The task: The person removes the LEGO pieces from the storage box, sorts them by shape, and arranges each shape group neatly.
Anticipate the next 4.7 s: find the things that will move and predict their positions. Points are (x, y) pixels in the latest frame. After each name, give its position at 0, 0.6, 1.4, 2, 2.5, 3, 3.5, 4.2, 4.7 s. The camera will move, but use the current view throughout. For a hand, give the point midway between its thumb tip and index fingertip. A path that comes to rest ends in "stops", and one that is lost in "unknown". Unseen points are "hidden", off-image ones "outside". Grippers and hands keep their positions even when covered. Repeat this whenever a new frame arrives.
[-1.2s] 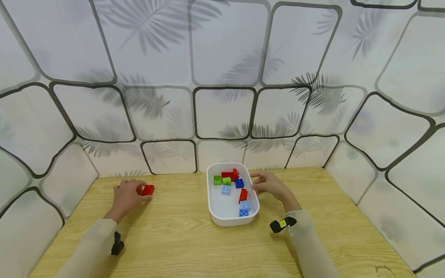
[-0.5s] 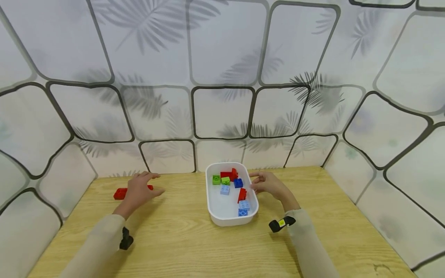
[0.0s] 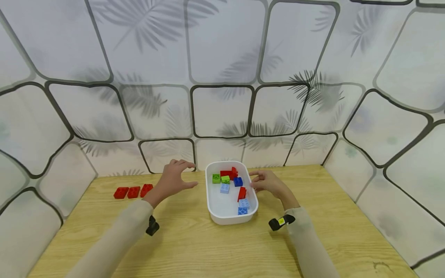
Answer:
red LEGO brick: (242, 194) (242, 194) (242, 194) (243, 193) (243, 192) (240, 193) (239, 189) (209, 173) (178, 176)
left hand: (196, 176) (231, 184) (244, 189) (244, 194) (245, 195) (241, 194) (239, 189) (208, 174) (177, 177)

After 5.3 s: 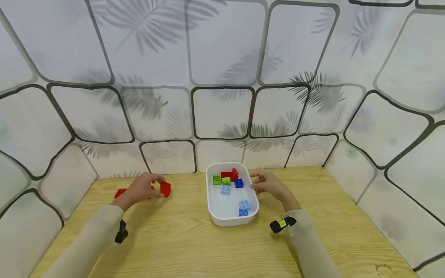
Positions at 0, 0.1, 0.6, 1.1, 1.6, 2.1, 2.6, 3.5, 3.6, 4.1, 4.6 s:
left hand: (165, 188) (165, 189) (164, 192) (161, 191) (159, 191) (158, 192) (159, 191) (182, 178) (188, 176) (219, 172) (236, 176)

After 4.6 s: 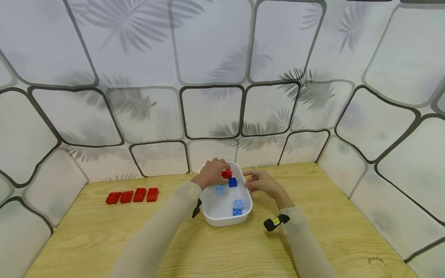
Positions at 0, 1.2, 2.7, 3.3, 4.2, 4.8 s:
red LEGO brick: (229, 174) (229, 173) (231, 170) (231, 157) (184, 159) (164, 180)
left hand: (229, 175) (230, 171) (230, 170) (230, 158) (184, 162) (164, 182)

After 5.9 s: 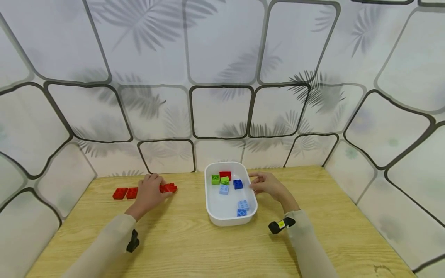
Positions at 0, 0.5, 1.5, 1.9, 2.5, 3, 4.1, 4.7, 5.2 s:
left hand: (168, 190) (165, 199) (168, 196) (169, 189) (183, 174) (210, 168) (225, 173) stops

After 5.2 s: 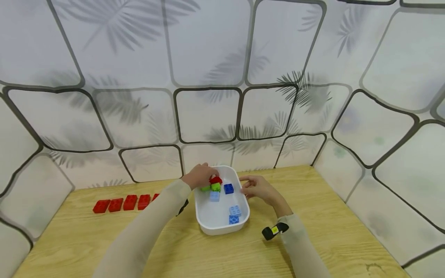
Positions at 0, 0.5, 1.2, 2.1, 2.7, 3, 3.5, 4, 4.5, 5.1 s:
red LEGO brick: (216, 180) (218, 180) (217, 180) (216, 182) (215, 178) (209, 172) (181, 178) (175, 196) (173, 201) (170, 198)
left hand: (215, 180) (219, 181) (219, 182) (218, 185) (214, 180) (207, 174) (179, 179) (173, 196) (172, 202) (168, 198)

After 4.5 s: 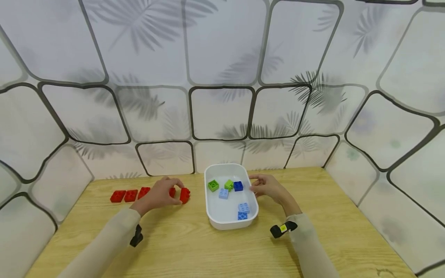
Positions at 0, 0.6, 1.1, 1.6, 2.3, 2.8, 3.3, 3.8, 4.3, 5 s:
left hand: (183, 196) (179, 193) (178, 192) (177, 195) (177, 195) (177, 195) (180, 192) (201, 187) (218, 192) (226, 193)

